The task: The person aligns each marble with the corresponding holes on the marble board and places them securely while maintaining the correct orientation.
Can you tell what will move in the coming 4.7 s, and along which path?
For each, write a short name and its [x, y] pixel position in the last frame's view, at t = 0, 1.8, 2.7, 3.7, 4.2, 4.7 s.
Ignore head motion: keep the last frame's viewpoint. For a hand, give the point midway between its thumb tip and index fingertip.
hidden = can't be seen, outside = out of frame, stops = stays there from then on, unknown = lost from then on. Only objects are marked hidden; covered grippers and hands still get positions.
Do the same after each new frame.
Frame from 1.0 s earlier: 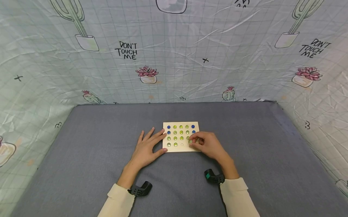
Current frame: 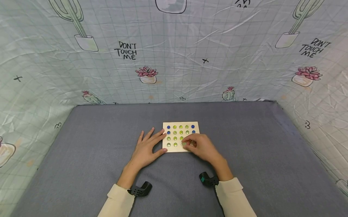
right hand: [182, 146] [181, 146] [181, 145] [201, 136] [203, 140] [203, 143]

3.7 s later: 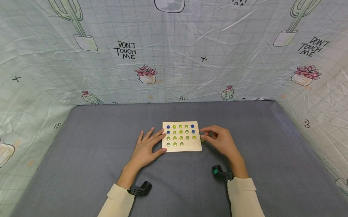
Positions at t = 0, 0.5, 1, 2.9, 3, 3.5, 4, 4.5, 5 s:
yellow-green glass marble: [202, 140] [202, 140] [203, 141] [202, 141] [200, 141] [193, 144] [191, 144] [189, 144] [188, 144]
right hand: [200, 135] [203, 139] [202, 142] [201, 142] [199, 143] [191, 146] [189, 146] stops

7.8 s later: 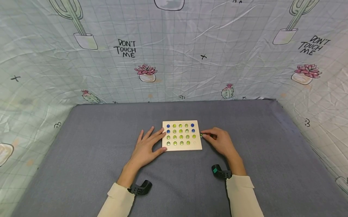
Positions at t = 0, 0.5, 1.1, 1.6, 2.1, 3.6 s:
green glass marble: [201, 136] [201, 136] [202, 136] [202, 136] [201, 136] [195, 142]
right hand: [202, 134] [201, 135] [201, 137] [201, 137] [200, 138] [194, 144]

